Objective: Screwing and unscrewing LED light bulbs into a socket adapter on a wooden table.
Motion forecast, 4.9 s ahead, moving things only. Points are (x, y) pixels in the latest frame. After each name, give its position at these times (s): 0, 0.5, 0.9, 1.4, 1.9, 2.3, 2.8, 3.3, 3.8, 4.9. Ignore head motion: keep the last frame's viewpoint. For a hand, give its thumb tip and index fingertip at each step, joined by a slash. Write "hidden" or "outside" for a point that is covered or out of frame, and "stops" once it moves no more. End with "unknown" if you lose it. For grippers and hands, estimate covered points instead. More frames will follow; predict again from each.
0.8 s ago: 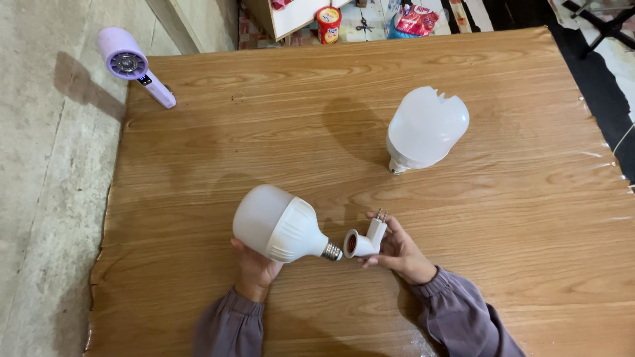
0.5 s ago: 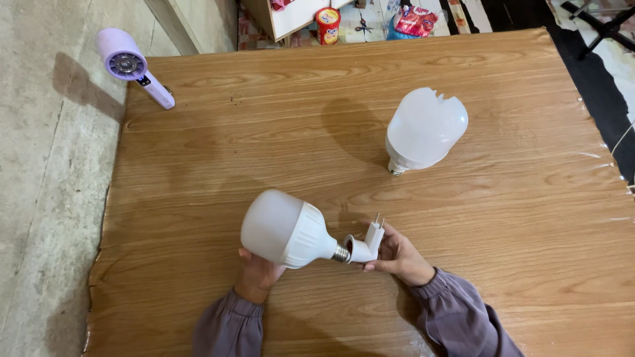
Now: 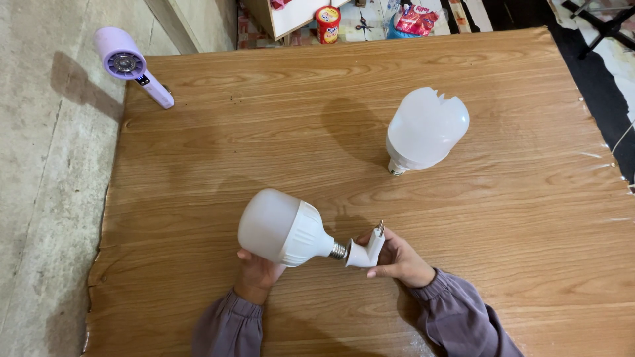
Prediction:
intact white LED bulb: (287, 230) (283, 233) (288, 236) (293, 241) (296, 240) (298, 240) (301, 243) (302, 242) (303, 247) (303, 240)
left hand: (242, 255)/(270, 216) (235, 261)/(266, 219) (243, 260)/(276, 219) (250, 264)/(283, 218) (255, 270)/(295, 208) (261, 274)/(295, 220) (267, 277)/(298, 247) (274, 282)/(299, 241) (274, 288)/(298, 244) (272, 274)/(300, 236)
right hand: (369, 275)/(361, 239) (369, 274)/(365, 240) (369, 278)/(362, 243) (366, 284)/(360, 252) (366, 284)/(361, 252) (366, 278)/(363, 255) (368, 269)/(366, 257) (370, 265)/(370, 246) (373, 261)/(363, 233) (370, 267)/(368, 246)

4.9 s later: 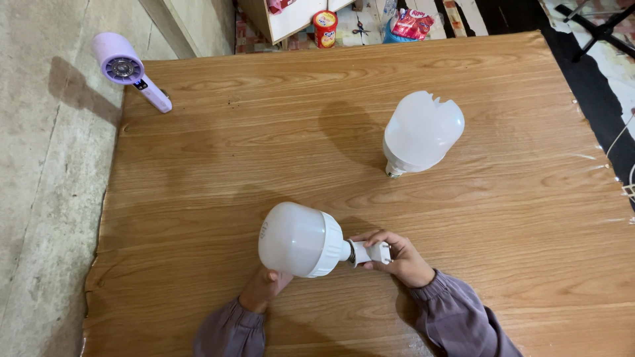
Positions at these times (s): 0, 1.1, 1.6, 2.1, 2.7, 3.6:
intact white LED bulb: (302, 241) (199, 189) (247, 204) (308, 209) (322, 213) (327, 215)
white plug-in socket adapter: (370, 253) (365, 249) (366, 247) (378, 241) (387, 237) (391, 244)
left hand: (270, 275)/(298, 237) (147, 215)/(191, 150) (206, 216)/(255, 173) (258, 215)/(305, 186) (292, 242)/(318, 206) (302, 242)/(324, 208)
right hand: (368, 267)/(366, 247) (366, 265)/(361, 237) (369, 257)/(359, 226) (371, 258)/(378, 233) (376, 254)/(373, 221) (374, 258)/(375, 228)

